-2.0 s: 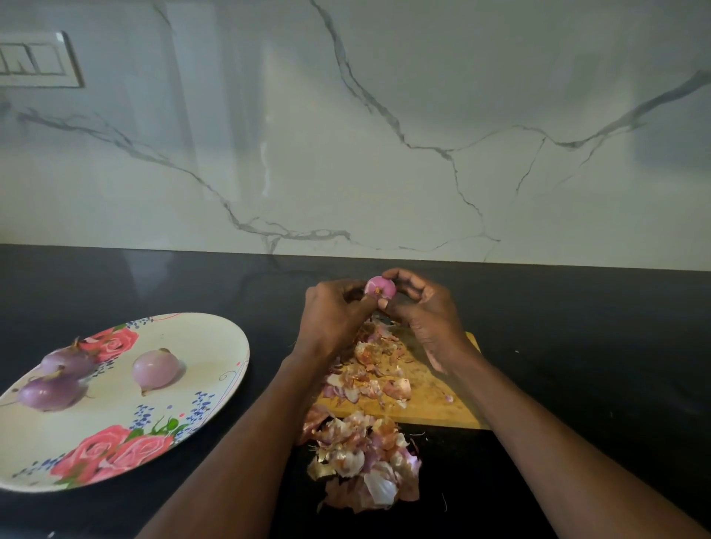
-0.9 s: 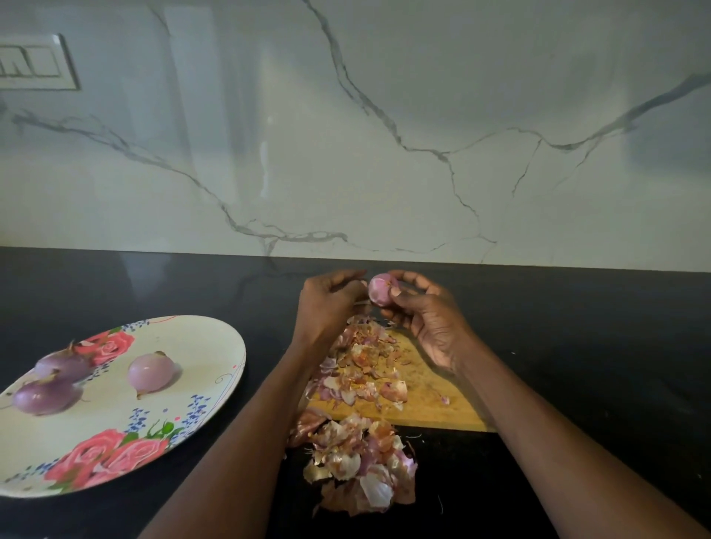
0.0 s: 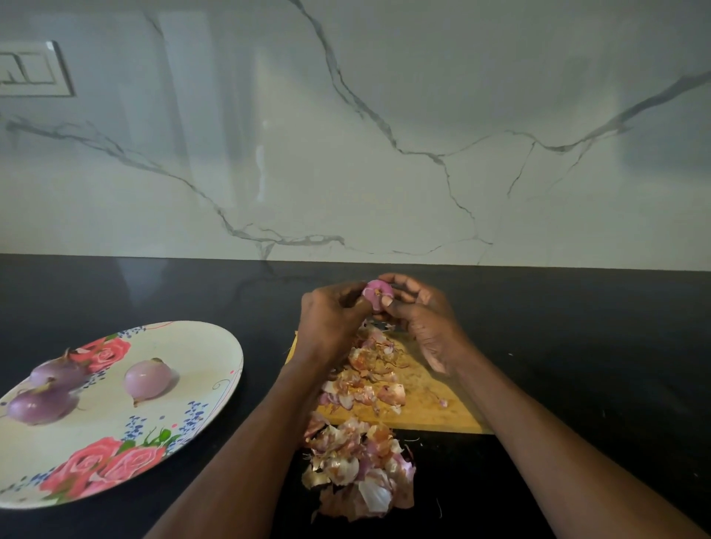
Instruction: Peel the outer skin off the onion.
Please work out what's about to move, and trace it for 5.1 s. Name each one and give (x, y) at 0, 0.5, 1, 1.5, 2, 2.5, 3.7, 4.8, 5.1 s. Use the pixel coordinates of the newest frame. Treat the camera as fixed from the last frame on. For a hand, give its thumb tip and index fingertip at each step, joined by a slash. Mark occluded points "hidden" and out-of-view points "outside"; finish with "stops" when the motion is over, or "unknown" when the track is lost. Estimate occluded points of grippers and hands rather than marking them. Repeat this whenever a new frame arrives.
left hand: (376, 297)/(374, 285) (350, 291)/(357, 290) (367, 295)/(372, 288) (373, 292)/(372, 279) (369, 295)/(368, 286) (360, 299)/(361, 290) (351, 293)/(365, 297) (369, 307)/(371, 299) (363, 303)/(368, 298)

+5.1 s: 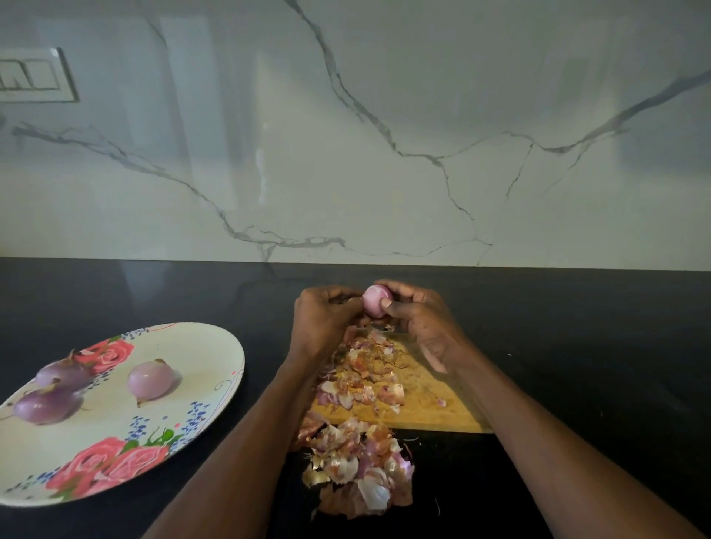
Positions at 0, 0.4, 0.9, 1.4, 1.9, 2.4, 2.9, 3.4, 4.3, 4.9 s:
left hand: (363, 302)/(367, 296) (354, 287)/(357, 299) (364, 307)/(367, 305) (366, 309)/(367, 310) (370, 305)/(370, 302) (361, 303)/(367, 299) (366, 302)/(371, 296) (372, 308)/(374, 292) (352, 296)/(359, 289) (369, 300)/(371, 288)
right hand: (379, 308)/(371, 287) (386, 301)/(376, 291) (384, 298)/(376, 284) (382, 300)/(375, 287) (387, 295)/(381, 291) (391, 290)/(382, 287) (381, 304)/(378, 291) (373, 309)/(372, 288) (383, 299)/(382, 290) (377, 302)/(372, 280)

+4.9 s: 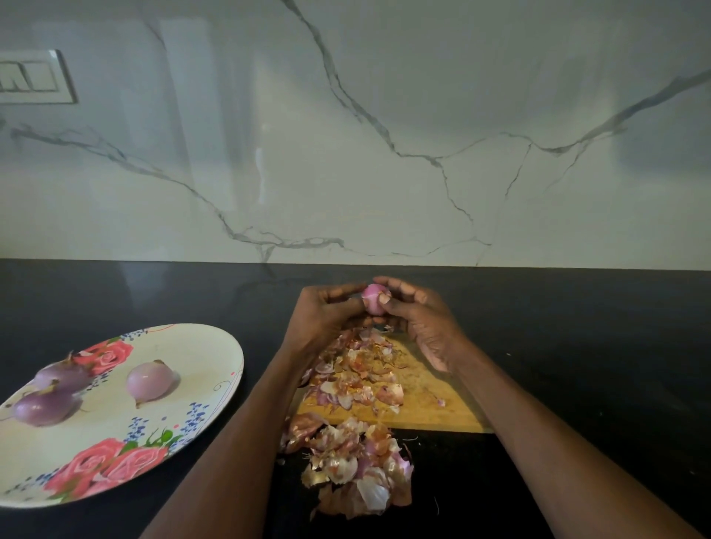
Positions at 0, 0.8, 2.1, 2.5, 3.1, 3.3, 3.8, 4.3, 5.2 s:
left hand: (367, 303)/(369, 290) (358, 303)/(365, 292) (363, 308)/(369, 299) (341, 298)/(350, 305) (367, 303)/(366, 291) (366, 306)/(365, 293) (364, 311)/(369, 305) (361, 303)/(367, 306) (348, 294)/(357, 301)
right hand: (375, 305)/(371, 282) (375, 304)/(373, 287) (380, 307)/(372, 293) (384, 304)/(375, 291) (375, 313)/(370, 288) (372, 320)/(373, 286) (369, 325)/(371, 293) (366, 314)/(367, 293) (379, 312)/(376, 287)

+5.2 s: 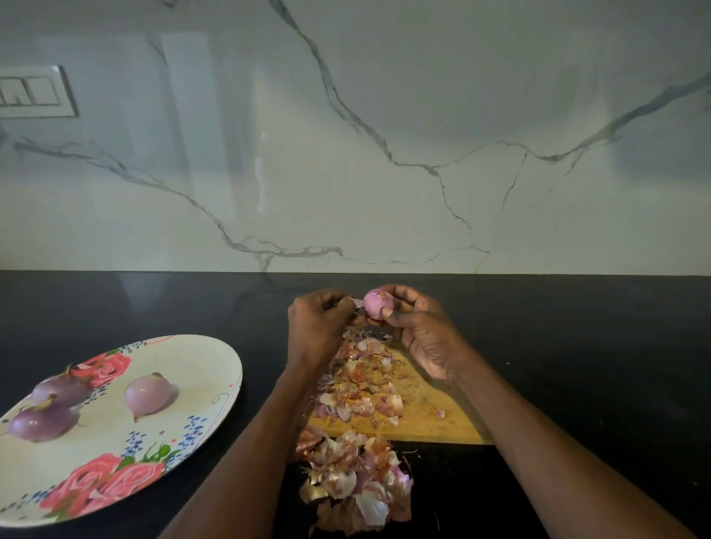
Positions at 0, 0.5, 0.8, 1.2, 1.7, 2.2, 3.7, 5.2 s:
left hand: (347, 302)/(357, 310) (361, 302)/(366, 294) (366, 309)/(368, 301) (358, 309)/(365, 302) (363, 309)/(366, 318) (351, 311)/(353, 325) (365, 307)/(372, 297) (349, 306)/(355, 294)
right hand: (378, 320)/(376, 295) (384, 319)/(382, 289) (380, 326)/(376, 292) (378, 325)/(373, 292) (381, 323)/(378, 289) (380, 321)/(376, 299) (385, 305)/(386, 302) (387, 302)/(378, 296)

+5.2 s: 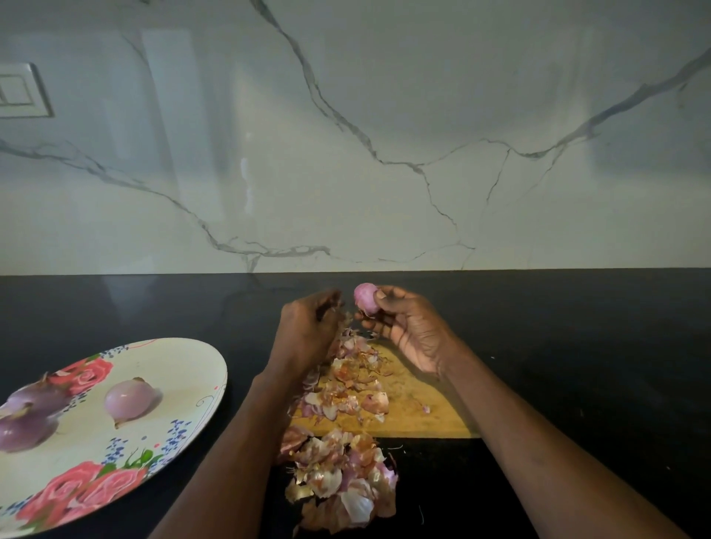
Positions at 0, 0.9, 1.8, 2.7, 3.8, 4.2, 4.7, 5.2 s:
small red onion: (368, 298) (365, 310) (364, 311) (364, 310) (366, 313) (366, 307) (366, 308) (370, 299)
left hand: (334, 307)/(340, 294) (348, 312)/(354, 304) (349, 310)/(350, 317) (345, 308)/(351, 311) (354, 318)/(354, 320) (355, 310)/(356, 310) (342, 299)/(349, 311) (317, 299)/(322, 319)
right hand: (372, 302)/(363, 295) (357, 327)/(359, 296) (354, 328)/(357, 301) (360, 322)/(359, 302) (350, 322)/(360, 301) (353, 316)/(354, 294) (355, 315)/(354, 295) (364, 312)/(366, 286)

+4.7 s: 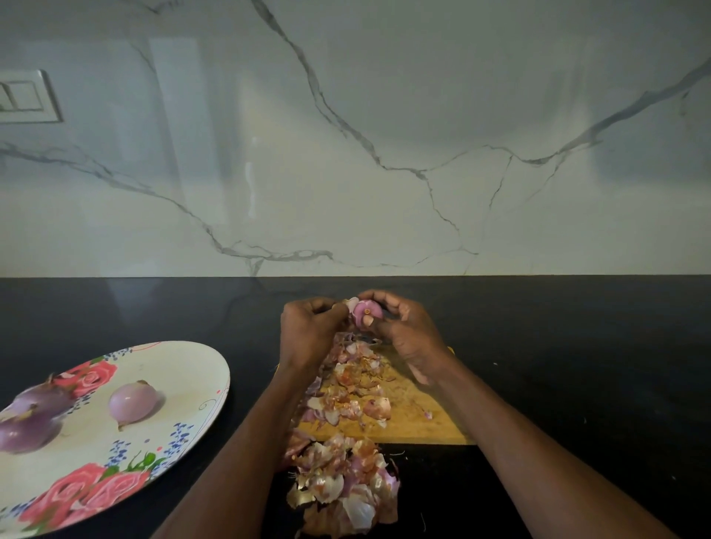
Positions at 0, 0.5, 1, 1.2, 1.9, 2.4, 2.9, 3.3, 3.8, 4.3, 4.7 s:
small red onion: (368, 313) (372, 304) (369, 308) (365, 314) (364, 315) (371, 309) (376, 300) (369, 299) (363, 303) stops
left hand: (344, 304)/(351, 316) (319, 304)/(324, 324) (362, 313)/(364, 301) (358, 317)/(359, 307) (353, 316)/(354, 315) (336, 311)/(343, 312) (331, 299)/(337, 303) (354, 306)/(359, 310) (343, 314)/(349, 317) stops
right hand: (357, 320)/(356, 300) (366, 317)/(368, 291) (361, 319)/(363, 292) (358, 325)/(359, 296) (361, 327)/(358, 303) (375, 314)/(368, 295) (379, 305)/(374, 291) (371, 310)/(372, 286) (365, 321)/(364, 293) (365, 319)/(362, 293) (372, 312)/(365, 298)

